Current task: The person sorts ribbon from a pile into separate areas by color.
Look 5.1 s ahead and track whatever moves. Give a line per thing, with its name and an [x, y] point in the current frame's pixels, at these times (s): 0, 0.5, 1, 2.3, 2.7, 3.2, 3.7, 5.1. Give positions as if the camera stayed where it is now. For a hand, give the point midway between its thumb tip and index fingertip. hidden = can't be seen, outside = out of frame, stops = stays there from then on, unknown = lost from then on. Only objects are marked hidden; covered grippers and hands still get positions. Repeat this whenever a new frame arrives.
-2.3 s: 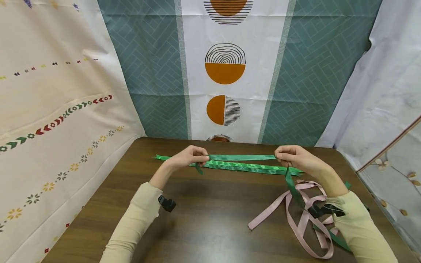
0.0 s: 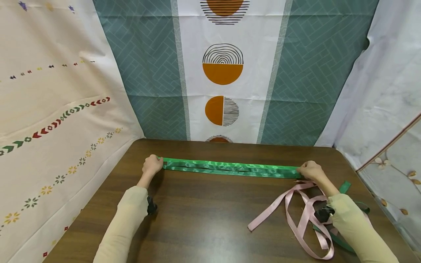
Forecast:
left hand: [157, 162] [160, 159] [166, 157] [183, 164] [190, 167] [196, 168] [200, 170] [215, 179]
right hand: [300, 172] [296, 166] [293, 164] [289, 164] [287, 165] [288, 165] [287, 166] [288, 177]

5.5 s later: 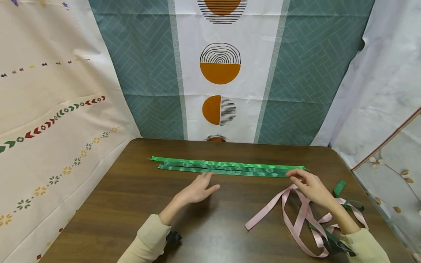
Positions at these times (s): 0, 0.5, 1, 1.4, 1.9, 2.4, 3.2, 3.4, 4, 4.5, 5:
dark green satin ribbon: [353, 203] [353, 203] [353, 203] [353, 203] [353, 203] [353, 203] [353, 203] [353, 203] [351, 227] hidden hidden
left hand: [215, 179] [217, 178] [225, 175] [233, 175] [249, 180] [272, 202] [301, 215] [307, 215] [323, 211] [330, 201] [299, 176]
right hand: [287, 178] [290, 179] [296, 182] [304, 184] [323, 185] [339, 196] [349, 204] [349, 204] [342, 196] [323, 186] [314, 170]

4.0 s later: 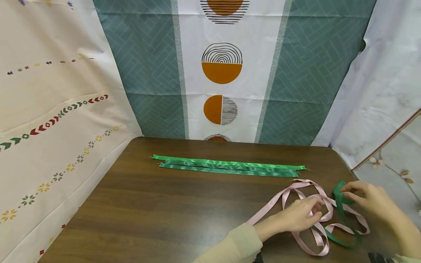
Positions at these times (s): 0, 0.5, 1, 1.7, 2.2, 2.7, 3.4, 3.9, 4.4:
dark green satin ribbon: [346, 222] [341, 217] [319, 188] [276, 157] [235, 168] [226, 170] [226, 177] stops
left hand: [322, 210] [329, 200] [299, 175] [229, 164] [182, 166] [167, 162] [161, 172] stops
right hand: [341, 196] [323, 186] [313, 170] [290, 158] [274, 170] [266, 175] [274, 181] [284, 184] [289, 181]

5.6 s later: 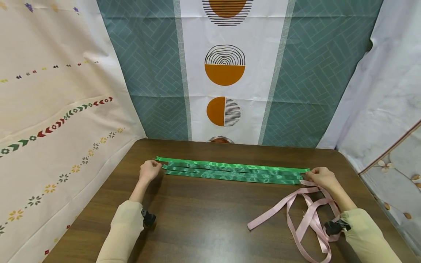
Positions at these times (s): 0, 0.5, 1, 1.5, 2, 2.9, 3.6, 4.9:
pink satin ribbon: [293, 194] [293, 194] [293, 194] [293, 194] [293, 194] [293, 194] [293, 194] [296, 179]
left hand: [157, 167] [158, 166] [160, 165] [166, 165] [173, 168] [186, 178] [201, 182] [269, 179]
right hand: [309, 178] [308, 174] [305, 169] [308, 166] [309, 170] [307, 183] [302, 193] [299, 185]

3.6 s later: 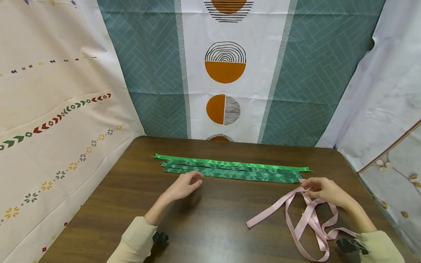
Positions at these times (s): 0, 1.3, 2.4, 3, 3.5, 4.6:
pink satin ribbon: [294, 191] [296, 178] [271, 177] [242, 178] [224, 185] [222, 193]
left hand: [201, 180] [269, 178] [251, 182] [201, 179] [168, 182] [164, 187]
right hand: [302, 192] [299, 184] [277, 175] [282, 180] [277, 189] [278, 198]

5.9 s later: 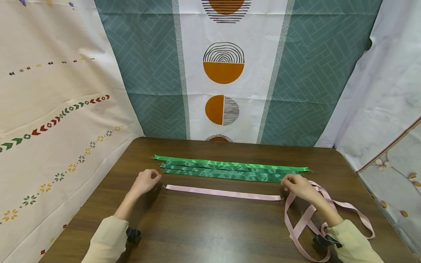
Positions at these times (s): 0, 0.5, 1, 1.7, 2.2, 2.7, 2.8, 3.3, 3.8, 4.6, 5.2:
left hand: [158, 178] [158, 179] [160, 179] [166, 177] [176, 180] [188, 182] [191, 182] [207, 185] [217, 191] [221, 196] [236, 202]
right hand: [280, 184] [279, 185] [281, 180] [284, 179] [290, 180] [300, 176] [303, 175] [310, 178] [315, 191] [333, 215] [328, 218]

